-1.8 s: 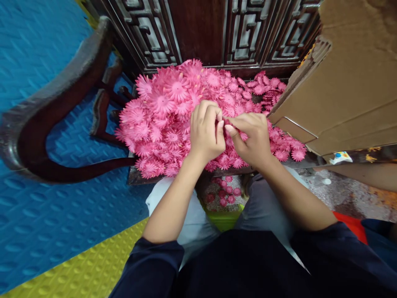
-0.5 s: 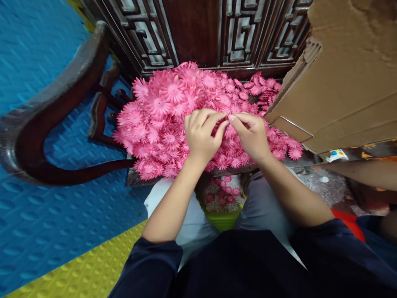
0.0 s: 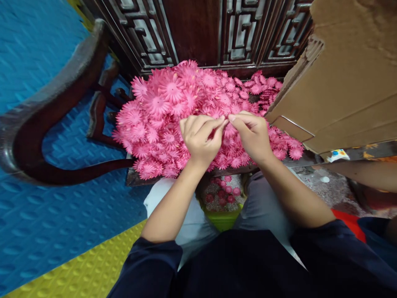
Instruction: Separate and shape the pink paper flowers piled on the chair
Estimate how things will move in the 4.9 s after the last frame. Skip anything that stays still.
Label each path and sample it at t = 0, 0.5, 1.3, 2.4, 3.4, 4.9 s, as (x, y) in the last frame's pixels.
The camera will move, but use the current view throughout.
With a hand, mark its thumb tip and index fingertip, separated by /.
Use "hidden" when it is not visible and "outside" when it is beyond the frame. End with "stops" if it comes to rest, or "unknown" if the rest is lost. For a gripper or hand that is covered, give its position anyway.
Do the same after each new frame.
stack of pink paper flowers: (228, 123) (232, 125) (229, 128) (230, 119) (232, 122) (235, 120)
left hand: (226, 121)/(224, 123) (232, 123)/(227, 123) (228, 121)/(222, 125) (219, 118)/(216, 121) (229, 120)/(223, 118) (233, 119)/(224, 111)
right hand: (229, 116)/(232, 133) (233, 111)/(233, 124) (229, 120)/(224, 123) (239, 110)/(236, 116) (231, 112)/(228, 118) (238, 105)/(226, 117)

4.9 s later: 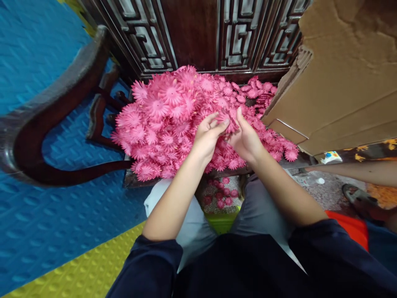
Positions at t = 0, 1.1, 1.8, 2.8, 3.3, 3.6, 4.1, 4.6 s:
stack of pink paper flowers: (231, 123) (225, 123) (242, 129) (212, 120) (224, 127) (229, 132) (223, 134) (221, 133)
left hand: (229, 122)/(221, 114) (219, 117)/(215, 94) (218, 115)/(213, 112) (214, 117)/(198, 106) (225, 124)/(224, 125) (231, 133)/(226, 128) (223, 130)/(220, 133) (217, 127)/(216, 129)
right hand: (235, 109)/(223, 120) (230, 117)/(232, 113) (243, 114)/(239, 120) (219, 127)/(220, 130) (225, 125)/(227, 129) (229, 130)/(231, 133) (222, 133)/(224, 135) (223, 129)/(223, 132)

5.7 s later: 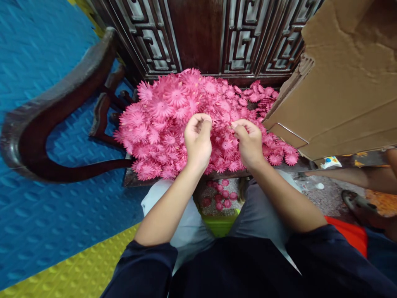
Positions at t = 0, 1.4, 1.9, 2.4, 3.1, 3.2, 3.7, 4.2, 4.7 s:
left hand: (209, 118)/(210, 122) (226, 129)/(218, 130) (217, 123)/(213, 127) (212, 120)/(205, 126) (214, 117)/(205, 122) (219, 119)/(210, 123) (233, 131)/(220, 118) (217, 123)/(213, 127) (216, 121)/(214, 129)
right hand: (232, 125)/(230, 129) (238, 127)/(236, 132) (228, 133)/(228, 139) (230, 131)/(233, 139) (238, 124)/(240, 132) (237, 121)/(238, 132) (227, 128)/(230, 133) (227, 129)/(228, 135) (230, 131)/(236, 139)

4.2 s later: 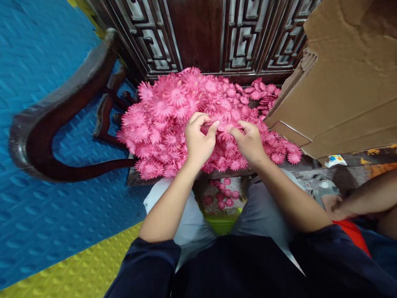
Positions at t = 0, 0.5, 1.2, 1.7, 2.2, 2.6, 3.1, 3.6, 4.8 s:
stack of pink paper flowers: (225, 125) (226, 126) (231, 133) (234, 124) (235, 125) (238, 124) (235, 125) (234, 125) (224, 124)
pink paper flower: hidden hidden (214, 118) (161, 113) hidden hidden hidden hidden hidden
left hand: (218, 121)/(214, 126) (216, 120)/(215, 127) (198, 109)/(197, 116) (172, 102)/(169, 108) (185, 107)/(179, 109) (213, 123)/(213, 122) (205, 122)/(208, 113) (212, 123)/(214, 117) (218, 122)/(219, 117)
right hand: (228, 128)/(229, 134) (231, 129)/(236, 138) (237, 127)/(242, 137) (238, 123)/(246, 131) (235, 124)/(243, 131) (241, 121)/(247, 128) (239, 123)/(246, 130) (235, 124)/(244, 133) (228, 128)/(233, 134)

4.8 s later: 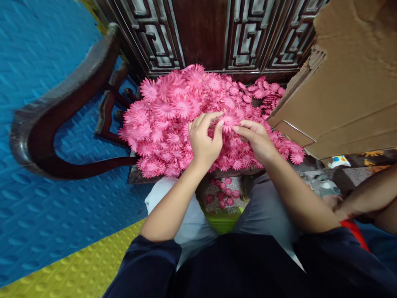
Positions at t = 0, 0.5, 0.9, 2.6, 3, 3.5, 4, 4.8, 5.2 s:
stack of pink paper flowers: (229, 123) (230, 128) (233, 129) (236, 118) (241, 116) (238, 120) (234, 125) (236, 127) (238, 125)
left hand: (222, 121)/(224, 116) (229, 125)/(226, 123) (236, 127)/(233, 129) (215, 115)/(212, 114) (222, 120)/(219, 114) (224, 123)/(221, 123) (235, 126)/(232, 129) (233, 128)/(230, 129) (231, 122)/(227, 127)
right hand: (233, 127)/(238, 133) (231, 126)/(233, 134) (234, 125)/(234, 131) (241, 122)/(251, 131) (246, 120)/(255, 128) (243, 120)/(251, 130) (235, 125)/(235, 132) (241, 122)/(246, 135) (243, 120)/(248, 134)

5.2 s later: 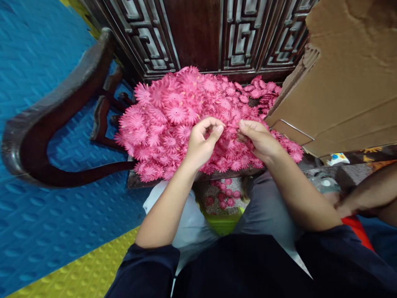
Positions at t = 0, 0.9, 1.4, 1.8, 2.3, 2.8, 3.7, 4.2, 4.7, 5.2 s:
stack of pink paper flowers: (233, 127) (236, 122) (237, 120) (233, 123) (229, 126) (227, 128) (221, 129) (272, 127) (240, 120) (238, 123)
pink paper flower: hidden hidden hidden hidden hidden hidden (200, 122) (138, 99) hidden hidden
left hand: (226, 125)/(222, 129) (207, 119)/(208, 119) (213, 119)/(214, 121) (215, 120)/(215, 121) (227, 126)/(226, 125) (221, 124)/(222, 127) (187, 123)/(190, 120) (141, 111)/(149, 114) (197, 115)/(198, 115) (213, 120)/(213, 123)

